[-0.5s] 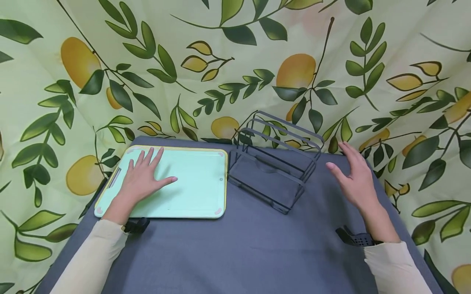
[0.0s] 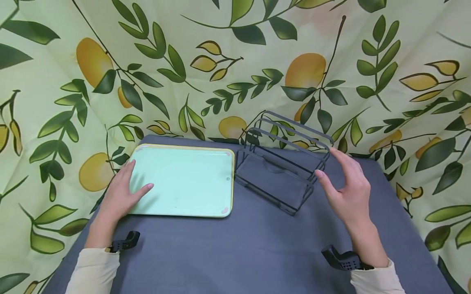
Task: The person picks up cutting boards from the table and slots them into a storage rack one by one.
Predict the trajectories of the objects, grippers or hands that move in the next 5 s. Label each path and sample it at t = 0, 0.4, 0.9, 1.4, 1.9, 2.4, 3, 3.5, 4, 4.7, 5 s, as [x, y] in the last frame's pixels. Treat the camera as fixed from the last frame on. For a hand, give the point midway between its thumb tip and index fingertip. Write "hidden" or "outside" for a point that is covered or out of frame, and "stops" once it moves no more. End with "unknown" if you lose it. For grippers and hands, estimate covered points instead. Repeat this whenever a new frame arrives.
left hand: [142, 173] [133, 175] [130, 179] [123, 182] stops
right hand: [327, 161] [301, 163] [271, 164] [233, 165] [229, 173] [231, 178] [230, 181] [229, 184] [227, 182] [231, 178] [232, 176]

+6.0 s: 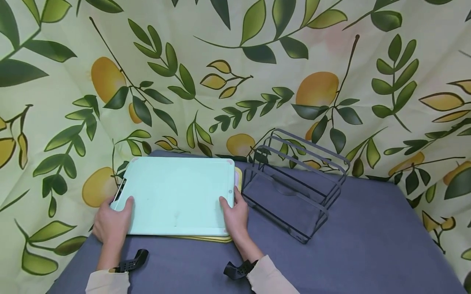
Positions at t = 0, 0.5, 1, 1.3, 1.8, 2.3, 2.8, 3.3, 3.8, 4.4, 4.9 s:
mint green cutting board: [177, 195] [179, 195] [179, 195] [180, 195] [180, 195] [180, 195] [180, 193] [179, 191] [180, 189] stops
left hand: [119, 199] [118, 195] [124, 192] [125, 193] [124, 193] [125, 193] [125, 191] [124, 190] [123, 188] stops

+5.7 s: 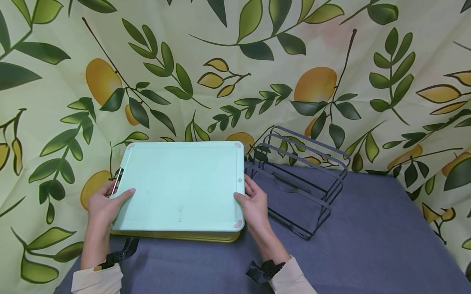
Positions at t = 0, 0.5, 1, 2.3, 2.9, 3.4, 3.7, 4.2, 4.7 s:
mint green cutting board: [181, 185] [181, 184] [182, 182] [187, 179] [190, 178] [191, 178] [193, 177] [197, 175] [201, 174]
left hand: [121, 186] [121, 186] [122, 185] [126, 181] [126, 180] [123, 180] [126, 179] [130, 177] [133, 177]
right hand: [241, 184] [242, 184] [243, 182] [251, 178] [254, 178] [256, 177] [259, 176] [264, 175] [268, 174]

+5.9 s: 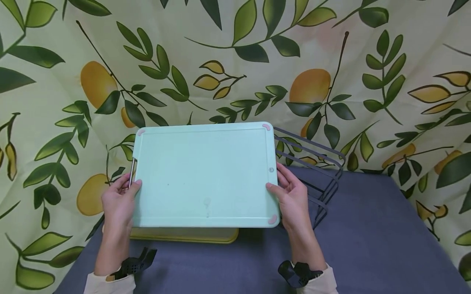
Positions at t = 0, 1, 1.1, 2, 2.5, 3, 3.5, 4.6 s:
mint green cutting board: [205, 174] [213, 176] [212, 178] [225, 180] [235, 179] [248, 171] [264, 160] [296, 134]
left hand: [134, 176] [142, 176] [142, 176] [155, 170] [166, 165] [177, 155] [194, 143] [223, 119]
right hand: [275, 174] [284, 178] [284, 179] [298, 184] [311, 185] [330, 184] [350, 179] [384, 158]

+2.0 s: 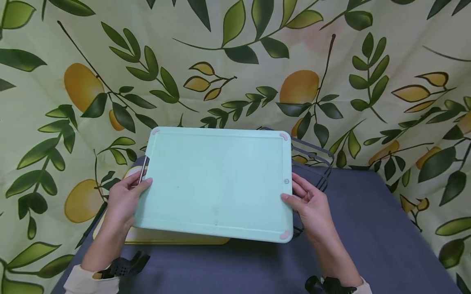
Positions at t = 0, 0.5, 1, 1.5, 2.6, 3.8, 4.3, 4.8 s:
mint green cutting board: [217, 182] [227, 180] [240, 172] [256, 161] [286, 135] [312, 102] [317, 88] [319, 86]
left hand: [146, 174] [157, 169] [168, 158] [185, 145] [214, 121] [238, 92] [242, 79] [246, 77]
right hand: [289, 184] [302, 184] [319, 183] [338, 177] [370, 157] [393, 124] [397, 114] [397, 113]

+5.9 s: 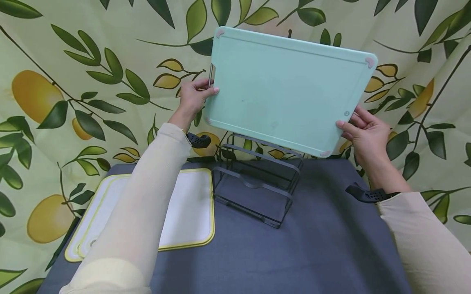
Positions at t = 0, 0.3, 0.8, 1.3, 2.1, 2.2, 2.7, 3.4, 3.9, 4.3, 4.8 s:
mint green cutting board: [283, 90] [282, 98] [278, 106] [275, 113] [274, 124] [274, 126] [273, 134] [270, 142] [272, 145] [277, 146] [284, 144]
left hand: [217, 83] [218, 89] [216, 98] [213, 107] [213, 119] [213, 122] [214, 128] [213, 137] [214, 139] [219, 140] [226, 138]
right hand: [348, 111] [346, 116] [340, 122] [338, 126] [336, 135] [336, 136] [335, 144] [329, 153] [328, 159] [334, 159] [340, 157]

